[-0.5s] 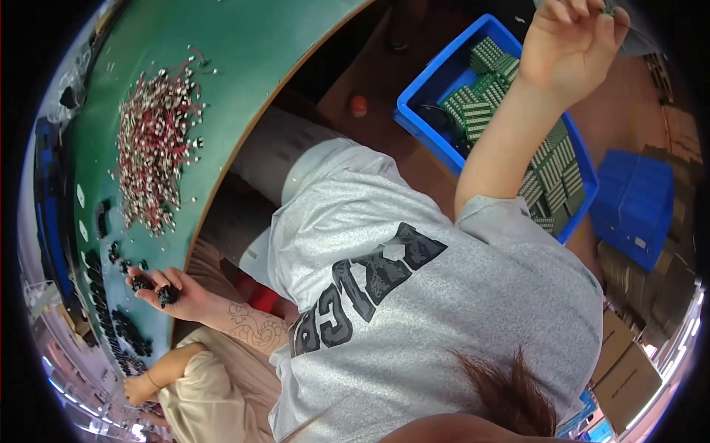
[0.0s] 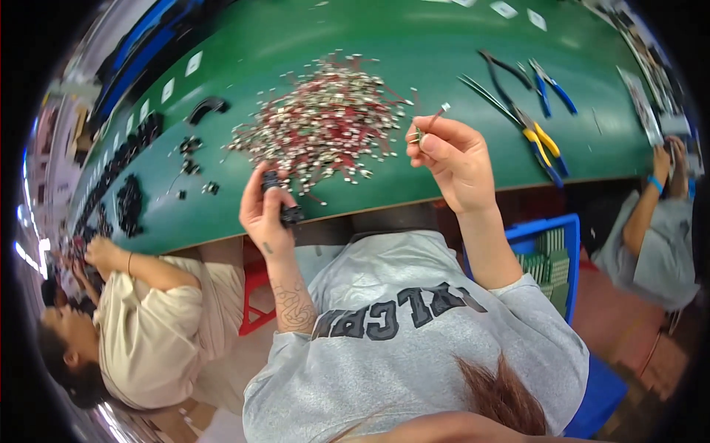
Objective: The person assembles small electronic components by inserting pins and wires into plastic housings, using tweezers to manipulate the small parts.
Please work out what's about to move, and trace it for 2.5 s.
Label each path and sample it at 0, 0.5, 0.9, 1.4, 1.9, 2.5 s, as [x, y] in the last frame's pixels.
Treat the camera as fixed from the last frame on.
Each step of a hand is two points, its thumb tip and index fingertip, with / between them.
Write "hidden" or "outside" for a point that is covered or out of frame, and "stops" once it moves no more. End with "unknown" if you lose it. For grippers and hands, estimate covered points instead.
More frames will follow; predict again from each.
bunch of black plastic housings: [280, 198] [278, 203] [257, 203] stops
small circuit board with red wire and white connector: [420, 134] [280, 174] [264, 172] [261, 164] [259, 176] [260, 179]
left hand: [274, 188]/[260, 163] [280, 200]/[269, 168] [266, 200]/[251, 177] [266, 198]/[250, 175] [269, 199]/[254, 176] [272, 198]/[258, 175]
right hand: [422, 147]/[413, 122] [292, 181]/[278, 161] [267, 179]/[259, 170] [265, 163]/[257, 165] [264, 177]/[260, 170] [267, 180]/[261, 175]

